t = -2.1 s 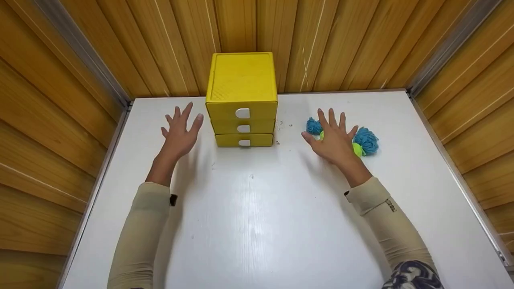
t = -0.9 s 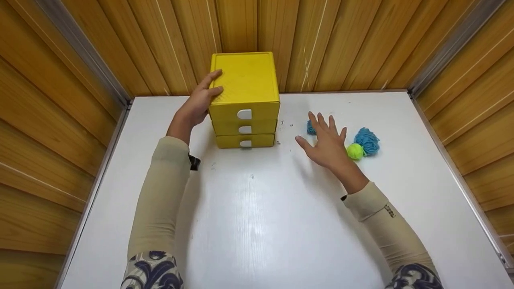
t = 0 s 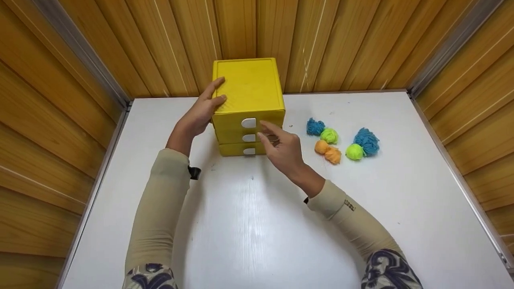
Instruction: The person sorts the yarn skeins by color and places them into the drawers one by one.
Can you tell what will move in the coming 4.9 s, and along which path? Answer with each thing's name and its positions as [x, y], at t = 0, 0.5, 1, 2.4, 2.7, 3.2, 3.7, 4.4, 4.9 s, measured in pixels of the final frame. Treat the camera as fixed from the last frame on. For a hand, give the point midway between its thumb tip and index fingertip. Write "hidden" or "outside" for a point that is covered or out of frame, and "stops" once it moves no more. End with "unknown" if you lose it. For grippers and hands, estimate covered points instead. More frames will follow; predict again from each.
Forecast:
yellow drawer with white handle: [249, 120] [249, 123] [249, 123] [248, 125] [249, 127] [250, 132] [249, 138] [249, 145] [249, 146]
right hand: [264, 131] [257, 127] [256, 126] [258, 132] [258, 136] [258, 144] [258, 158] [258, 173] [259, 176]

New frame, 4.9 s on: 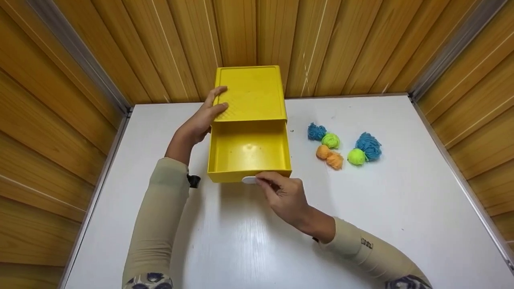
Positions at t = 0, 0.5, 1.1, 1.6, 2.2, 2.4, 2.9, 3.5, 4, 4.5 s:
loose orange yarn skein: [334, 161] [334, 161] [334, 161] [334, 160] [333, 160] [333, 160] [335, 159] [337, 147] [319, 141] [290, 129]
right hand: [261, 183] [280, 178] [332, 146] [339, 154] [336, 160] [336, 160] [336, 161] [337, 147] [318, 141] [290, 132]

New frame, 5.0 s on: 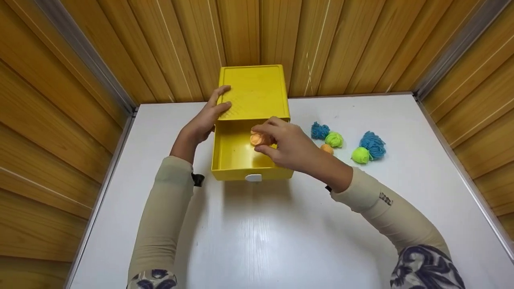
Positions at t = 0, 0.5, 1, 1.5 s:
loose orange yarn skein: [259, 139] [246, 147] stops
right hand: [257, 143] [244, 152] [240, 154] [245, 144]

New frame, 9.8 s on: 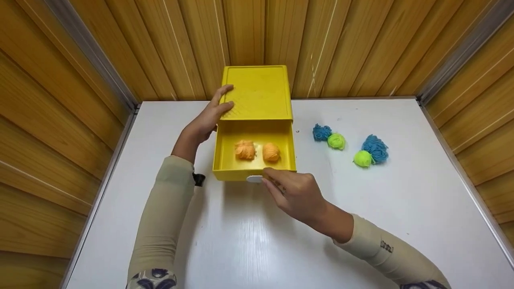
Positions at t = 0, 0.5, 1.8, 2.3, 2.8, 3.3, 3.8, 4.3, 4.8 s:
yellow drawer with white handle: [255, 150] [255, 151] [255, 151] [254, 150] [255, 147] [255, 142] [255, 137] [255, 132] [255, 130]
loose orange yarn skein: [245, 150] [245, 150] [245, 150] [245, 150] [245, 145] [245, 140] [246, 131] [246, 123] hidden
round orange yarn ball: [271, 153] [271, 153] [271, 153] [271, 153] [271, 147] [271, 142] [272, 132] [272, 124] hidden
right hand: [266, 182] [263, 183] [263, 184] [262, 182] [262, 176] [263, 169] [262, 155] [262, 142] [263, 135]

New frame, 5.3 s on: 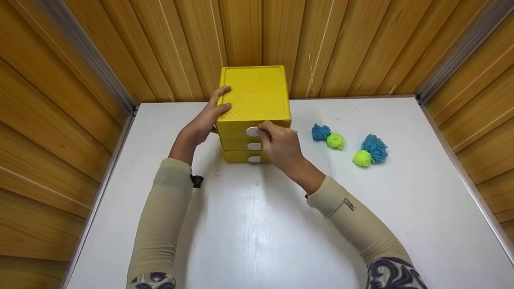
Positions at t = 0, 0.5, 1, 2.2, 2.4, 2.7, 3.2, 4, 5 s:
right hand: [261, 133] [262, 133] [267, 144] [262, 148] [262, 148] [262, 147] [261, 148] [262, 149] [262, 159]

